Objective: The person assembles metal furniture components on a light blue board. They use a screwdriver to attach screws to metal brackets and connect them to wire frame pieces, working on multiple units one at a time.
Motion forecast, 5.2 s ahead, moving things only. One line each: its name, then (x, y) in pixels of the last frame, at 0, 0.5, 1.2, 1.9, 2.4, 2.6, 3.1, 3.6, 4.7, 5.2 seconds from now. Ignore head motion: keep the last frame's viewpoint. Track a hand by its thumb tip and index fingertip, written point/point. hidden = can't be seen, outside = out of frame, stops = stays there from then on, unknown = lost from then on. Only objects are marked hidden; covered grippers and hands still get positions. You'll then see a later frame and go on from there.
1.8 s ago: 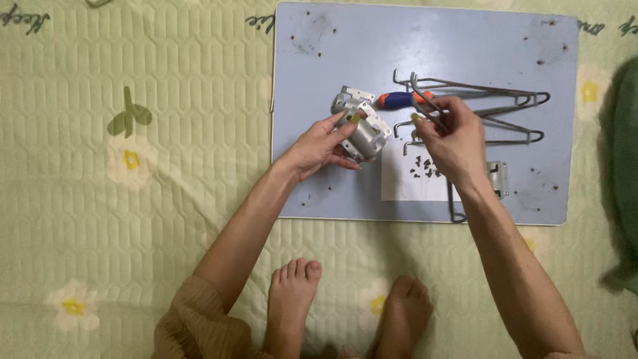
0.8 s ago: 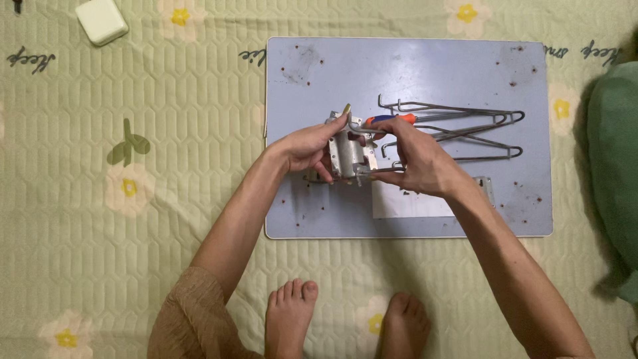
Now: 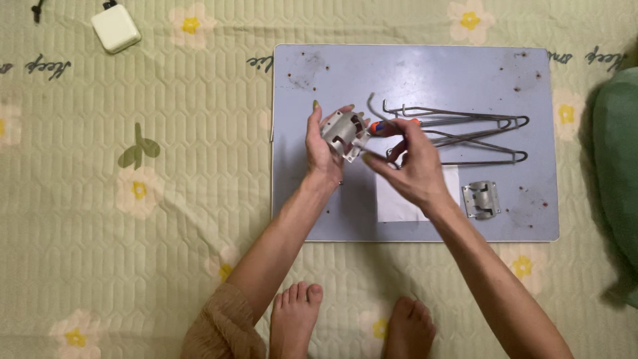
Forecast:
silver metal hinge bracket: (344, 134) (342, 127) (347, 127) (355, 131) (352, 131) (352, 131) (350, 133) (351, 125) (350, 134) (363, 134)
dark wire hairpin leg: (409, 155) (418, 151) (432, 159) (440, 158) (442, 162) (443, 165) (445, 164) (442, 167) (454, 160) (465, 157)
left hand: (314, 106)/(351, 107) (313, 103)/(352, 100) (319, 99)/(355, 99) (329, 100)/(360, 102) (328, 98)/(361, 108) (328, 96)/(363, 106) (324, 99)/(360, 108) (320, 98)/(354, 107) (325, 98)/(358, 109) (354, 107)/(368, 105)
right hand: (367, 159)/(385, 125) (422, 116)/(396, 107) (411, 137)/(401, 130) (406, 124)/(413, 137) (405, 126)/(410, 135) (404, 128)/(411, 145) (402, 128)/(409, 139) (399, 130)/(406, 142) (388, 127)/(402, 137) (384, 128)/(397, 136)

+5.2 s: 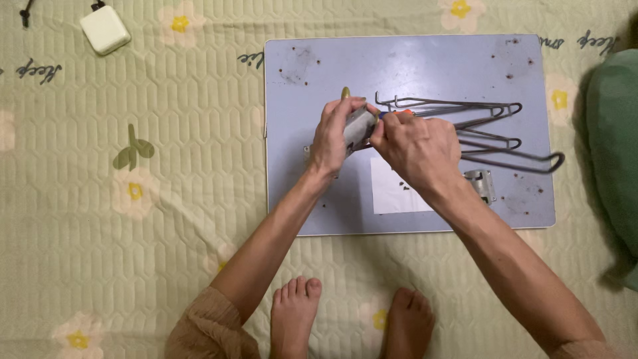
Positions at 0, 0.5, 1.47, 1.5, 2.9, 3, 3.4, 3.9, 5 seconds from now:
silver metal hinge bracket: (358, 130) (347, 129) (338, 131) (337, 131) (340, 133) (339, 134) (339, 124) stops
dark wire hairpin leg: (461, 149) (461, 138) (452, 145) (451, 145) (451, 161) (451, 158) (438, 158) (456, 157) (435, 164)
left hand: (347, 103)/(362, 101) (325, 89)/(364, 108) (311, 100)/(345, 104) (312, 101)/(346, 104) (320, 101)/(350, 102) (320, 103)/(357, 105) (312, 98)/(338, 86) (310, 109)/(333, 91) (318, 113)/(340, 89)
right hand: (379, 123)/(392, 130) (374, 116)/(391, 126) (389, 111)/(396, 120) (389, 112)/(394, 121) (400, 121)/(402, 137) (405, 121)/(404, 138) (397, 122)/(404, 123) (400, 112)/(417, 120) (379, 130)/(395, 141)

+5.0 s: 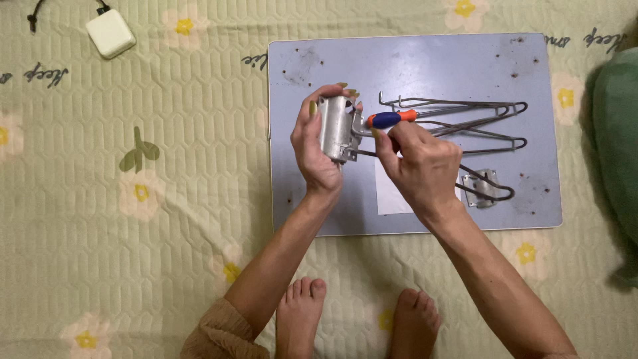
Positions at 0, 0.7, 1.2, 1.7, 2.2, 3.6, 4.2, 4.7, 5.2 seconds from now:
silver metal hinge bracket: (339, 129) (336, 137) (337, 141) (339, 143) (330, 147) (373, 146) (364, 156) (372, 163) (373, 157)
dark wire hairpin leg: (433, 165) (445, 165) (443, 164) (441, 166) (436, 156) (416, 200) (398, 215) (404, 207) (411, 194)
left hand: (315, 115)/(337, 90) (306, 113)/(338, 101) (311, 114)/(345, 109) (313, 117)/(337, 113) (308, 124)/(330, 121) (326, 103)/(376, 123) (322, 114)/(380, 124) (322, 114)/(375, 124) (325, 108)/(378, 122)
right hand: (377, 130)/(393, 142) (378, 137)/(403, 153) (372, 142)/(401, 158) (367, 143)/(400, 159) (360, 145)/(392, 155) (386, 129)/(370, 190) (384, 147)/(357, 191) (356, 204)/(376, 152) (373, 185)/(388, 181)

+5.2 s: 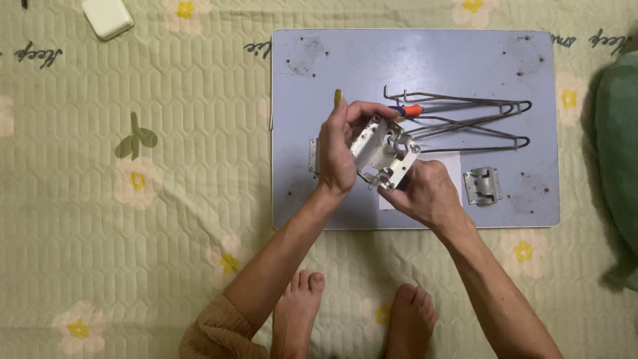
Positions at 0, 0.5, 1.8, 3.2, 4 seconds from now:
dark wire hairpin leg: (419, 191) (420, 191) (422, 193) (436, 201) (426, 197)
left hand: (337, 100)/(390, 116) (339, 113)/(392, 117) (336, 99)/(395, 120) (333, 103)/(394, 127) (332, 104)/(393, 127)
right hand: (380, 182)/(396, 178) (387, 178)/(400, 180) (385, 188)/(404, 194) (387, 193)/(403, 193) (381, 192)/(397, 194)

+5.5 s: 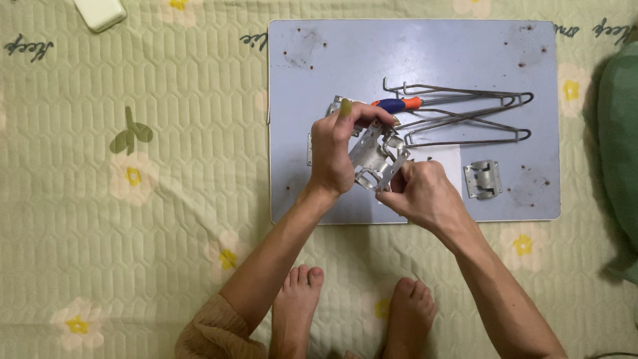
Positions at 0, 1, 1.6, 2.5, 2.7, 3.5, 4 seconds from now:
silver metal hinge bracket: (378, 157) (371, 150) (362, 145) (367, 133) (366, 146) (356, 165) (361, 170)
dark wire hairpin leg: (424, 193) (426, 195) (432, 184) (441, 165) (444, 167) (430, 164) (439, 167)
left hand: (344, 108)/(387, 124) (331, 95)/(380, 120) (321, 93)/(368, 112) (342, 121)/(342, 120) (331, 122)/(331, 112) (359, 195)/(349, 134) (326, 186)/(313, 135)
right hand: (385, 191)/(405, 197) (378, 191)/(396, 192) (379, 186)/(392, 171) (402, 125)/(394, 157) (391, 180)/(397, 143) (392, 185)/(375, 138) (394, 188)/(378, 143)

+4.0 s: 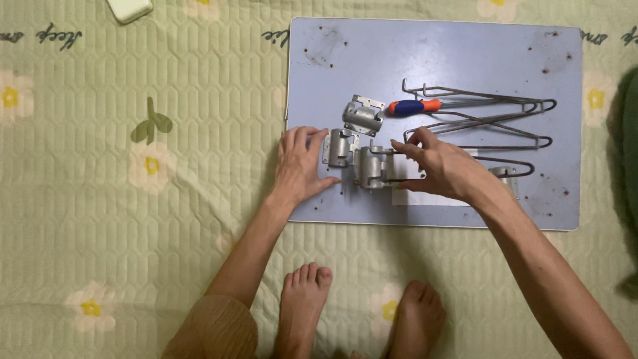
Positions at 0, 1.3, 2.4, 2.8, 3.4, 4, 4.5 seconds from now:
silver metal hinge bracket: (373, 168) (368, 180) (328, 191) (329, 181) (336, 186) (330, 193) (327, 197)
dark wire hairpin leg: (452, 168) (438, 159) (385, 163) (391, 156) (396, 156) (395, 159) (387, 163)
silver metal hinge bracket: (340, 149) (362, 84) (339, 92) stops
left hand: (336, 181)/(326, 130) (366, 111)/(352, 69) (320, 207)/(307, 171) (337, 211)/(305, 164) (335, 191)/(320, 191) (303, 188)/(290, 180) (298, 192)/(294, 183)
right hand: (405, 187)/(391, 141) (399, 190)/(378, 149) (354, 197)/(333, 168) (364, 186)/(339, 154) (369, 189)/(344, 159) (368, 192)/(343, 168) (358, 202)/(338, 174)

